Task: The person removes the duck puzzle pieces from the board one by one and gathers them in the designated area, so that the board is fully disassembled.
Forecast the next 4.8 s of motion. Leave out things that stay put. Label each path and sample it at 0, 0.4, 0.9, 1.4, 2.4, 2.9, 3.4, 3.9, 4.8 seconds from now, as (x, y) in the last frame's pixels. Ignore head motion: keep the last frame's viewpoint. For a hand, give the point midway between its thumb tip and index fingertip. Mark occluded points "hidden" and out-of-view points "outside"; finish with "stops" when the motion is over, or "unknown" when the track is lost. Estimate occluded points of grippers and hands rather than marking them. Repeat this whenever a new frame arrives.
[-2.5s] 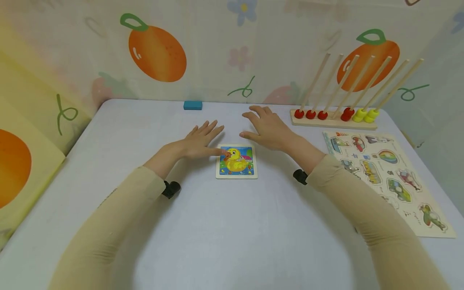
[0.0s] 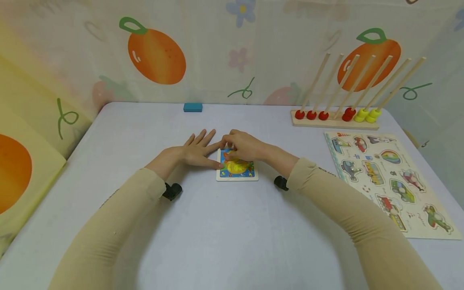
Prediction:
blue puzzle piece with orange duck beak: (226, 153) (226, 153) (226, 152) (226, 151) (231, 143) (249, 140) (262, 139) (266, 142) (265, 142)
right hand: (219, 154) (219, 154) (218, 153) (219, 153) (224, 142) (243, 136) (255, 136) (260, 138) (261, 139)

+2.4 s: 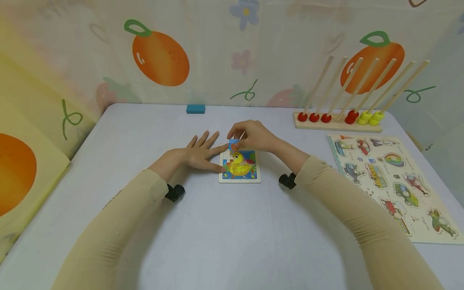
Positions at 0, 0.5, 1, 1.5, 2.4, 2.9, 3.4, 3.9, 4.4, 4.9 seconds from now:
blue puzzle piece with orange duck beak: (234, 145) (252, 142) (265, 141) (269, 144) stops
right hand: (227, 143) (245, 137) (258, 137) (263, 139) (264, 141) (264, 141) (265, 136) (255, 136) (238, 147) (232, 156)

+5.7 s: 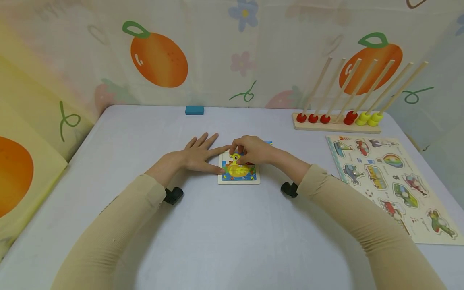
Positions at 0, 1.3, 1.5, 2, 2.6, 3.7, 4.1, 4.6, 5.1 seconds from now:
puzzle piece with yellow duck head: (236, 157) (236, 157) (236, 157) (236, 157) (236, 156) (237, 155) (237, 155) (238, 150) (254, 141)
right hand: (229, 159) (229, 159) (229, 160) (229, 159) (231, 155) (233, 153) (233, 153) (236, 146) (251, 138)

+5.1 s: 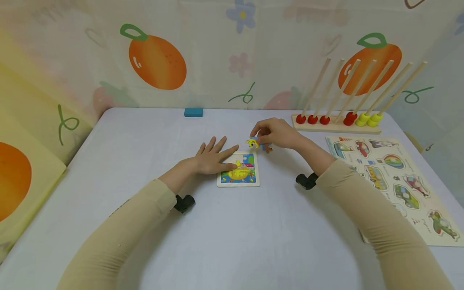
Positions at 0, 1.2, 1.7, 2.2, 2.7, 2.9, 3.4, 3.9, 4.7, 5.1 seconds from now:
puzzle piece with yellow duck head: (253, 143) (281, 146) stops
right hand: (250, 140) (277, 141) (276, 142) (277, 142) (277, 142) (277, 142) (277, 140) (268, 138) (247, 156) (242, 163)

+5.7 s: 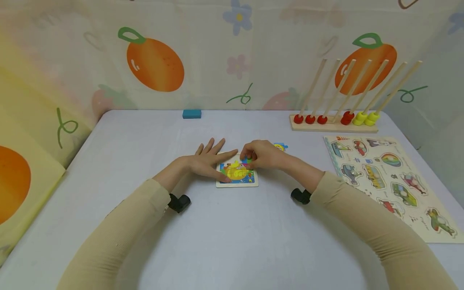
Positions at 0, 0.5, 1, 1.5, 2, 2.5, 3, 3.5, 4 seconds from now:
blue puzzle piece with green and pink patches: (246, 162) (246, 162) (247, 161) (247, 159) (247, 159) (247, 158) (247, 154) (258, 146) (276, 139)
right hand: (239, 165) (240, 165) (240, 165) (239, 159) (240, 158) (239, 157) (240, 152) (251, 143) (269, 136)

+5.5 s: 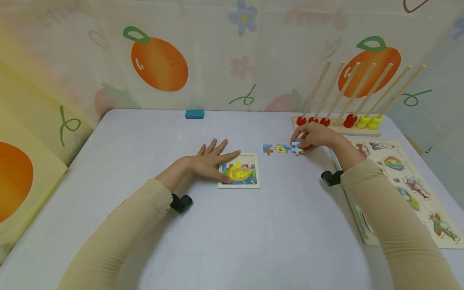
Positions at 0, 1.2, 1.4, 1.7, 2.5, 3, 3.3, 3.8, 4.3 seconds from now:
right hand: (289, 144) (292, 146) (292, 146) (292, 144) (269, 143) (247, 152) (237, 157) (229, 164) (226, 169)

